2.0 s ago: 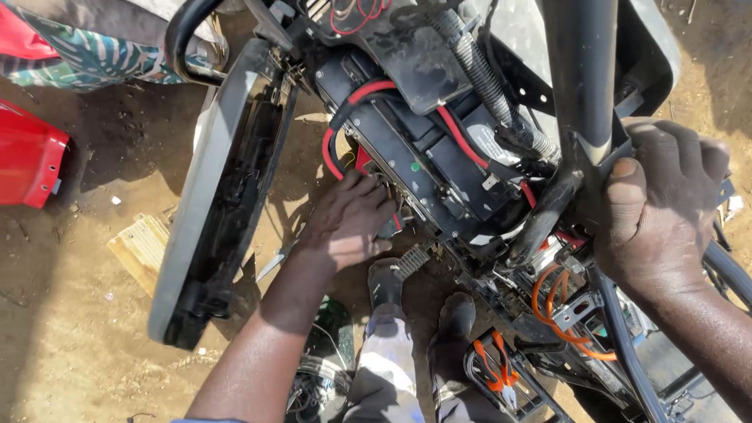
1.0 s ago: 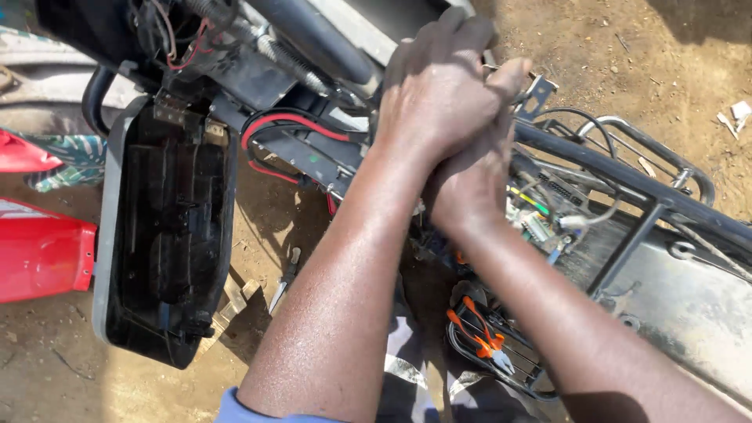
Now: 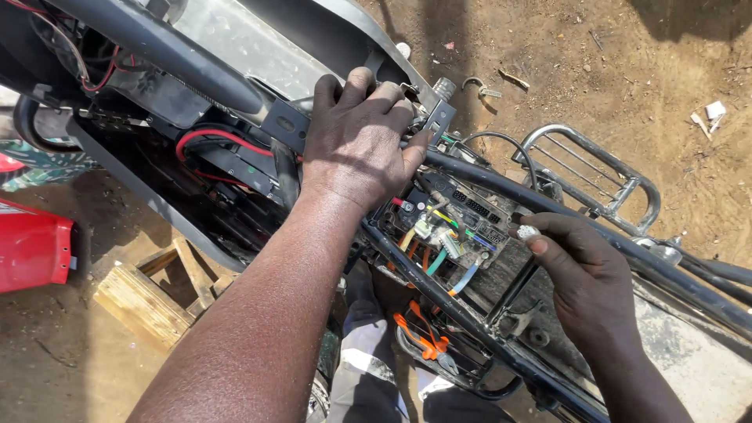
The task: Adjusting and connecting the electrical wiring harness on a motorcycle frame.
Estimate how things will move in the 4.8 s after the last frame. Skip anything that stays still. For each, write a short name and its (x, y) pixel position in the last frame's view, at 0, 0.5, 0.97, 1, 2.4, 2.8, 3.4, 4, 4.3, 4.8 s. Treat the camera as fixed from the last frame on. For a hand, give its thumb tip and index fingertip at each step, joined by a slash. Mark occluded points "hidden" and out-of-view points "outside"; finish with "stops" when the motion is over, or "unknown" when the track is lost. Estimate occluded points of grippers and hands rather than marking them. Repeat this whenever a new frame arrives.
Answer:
small white wire connector: (528, 233) (546, 250) (528, 230) (521, 229) (496, 212) (492, 222) (494, 209) hidden hidden hidden
right hand: (532, 241)/(527, 223) (552, 258)/(550, 242) (546, 242)/(540, 230) (538, 242)/(534, 231) (496, 223)/(494, 222) (506, 227)/(504, 231) (496, 231)/(492, 221) (509, 225)/(523, 241) (511, 231)/(529, 235) (521, 240)/(517, 240)

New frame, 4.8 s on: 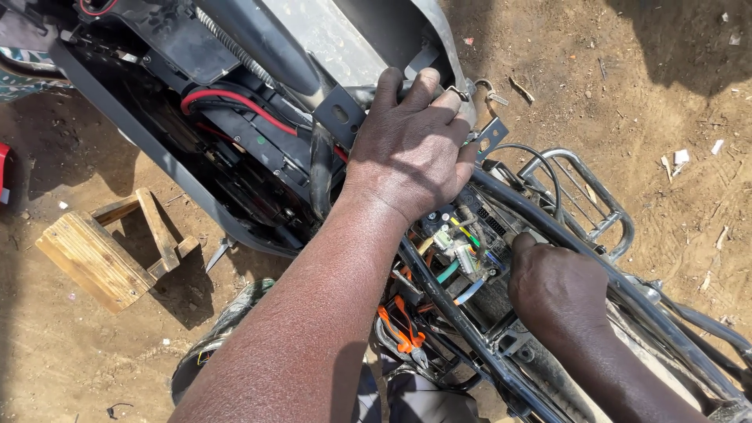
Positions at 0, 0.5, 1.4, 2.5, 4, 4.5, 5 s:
wide white multi-pin connector: (464, 258) (464, 258) (507, 253) (493, 229) (503, 224) (499, 225) hidden
right hand: (533, 265)/(529, 263) (528, 254)/(524, 260) (520, 257)/(482, 247) (502, 243)/(500, 233) (511, 237)/(514, 231) stops

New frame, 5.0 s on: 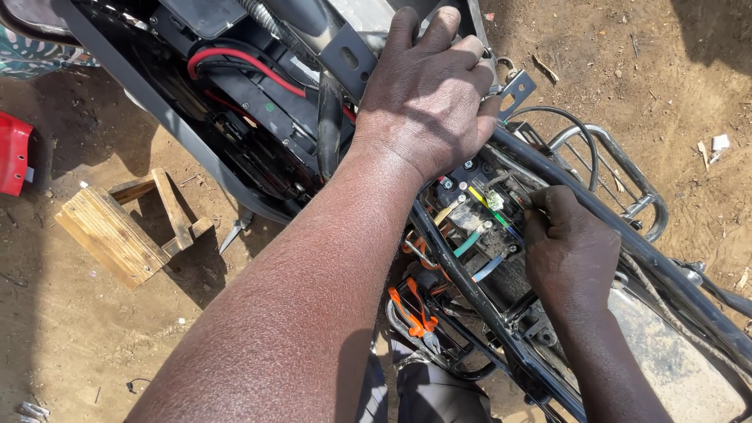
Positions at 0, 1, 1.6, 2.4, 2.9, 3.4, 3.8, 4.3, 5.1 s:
square white-green wire connector: (495, 201) (495, 201) (495, 201) (495, 201) (495, 201) (495, 201) (495, 201) (523, 197) (512, 182)
right hand: (529, 213)/(534, 205) (535, 206)/(537, 214) (541, 219)/(545, 224) (530, 215)/(528, 228) (543, 202)/(573, 173) (526, 175)/(550, 172) (566, 196)/(580, 187) (525, 207)/(517, 193) (515, 193)/(518, 185)

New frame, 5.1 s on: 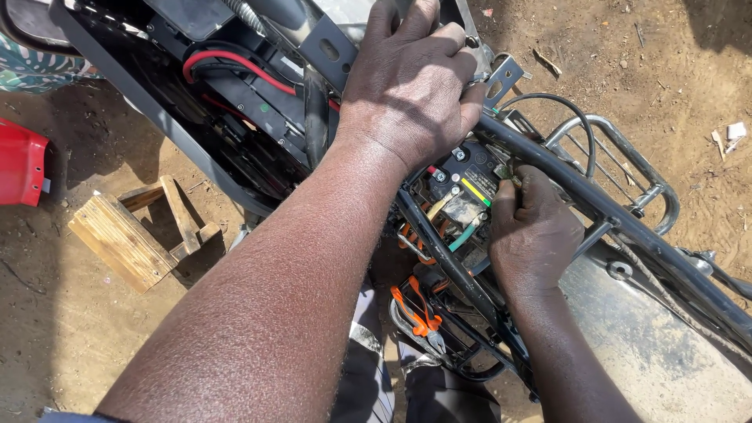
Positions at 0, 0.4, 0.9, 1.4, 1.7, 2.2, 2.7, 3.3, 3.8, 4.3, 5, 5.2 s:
right hand: (509, 184)/(513, 176) (508, 184)/(512, 179) (513, 180)/(513, 190) (510, 181)/(513, 178) (508, 181)/(511, 186) (506, 183)/(509, 183) (507, 181)/(509, 185) (507, 179)/(524, 215) (503, 180)/(515, 214) (536, 182)/(573, 160) (509, 182)/(550, 179) (509, 180)/(534, 176)

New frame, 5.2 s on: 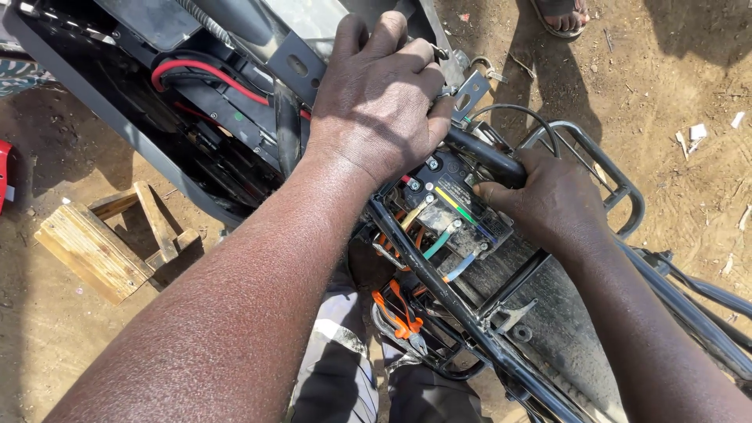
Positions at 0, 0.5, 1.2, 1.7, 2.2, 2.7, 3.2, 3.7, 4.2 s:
left hand: (452, 99)/(424, 86) (453, 101)/(425, 90) (459, 93)/(442, 77) (464, 92)/(431, 92) stops

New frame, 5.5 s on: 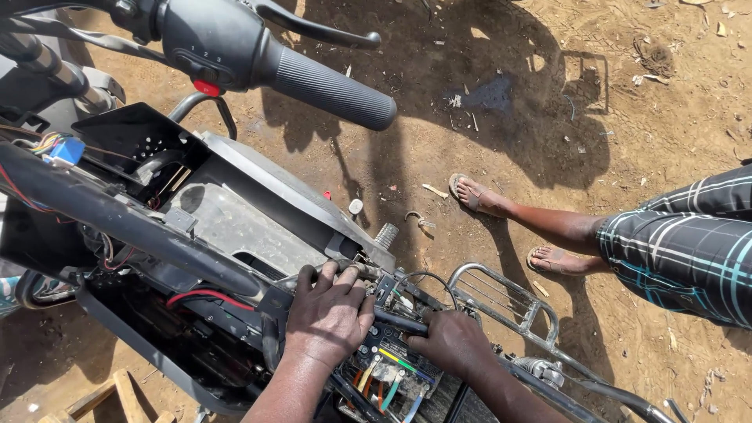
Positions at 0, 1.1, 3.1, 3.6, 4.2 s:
left hand: (373, 299)/(360, 293) (307, 269)/(275, 297) (310, 296)/(294, 290) (292, 289)/(291, 305) (290, 269)/(266, 296)

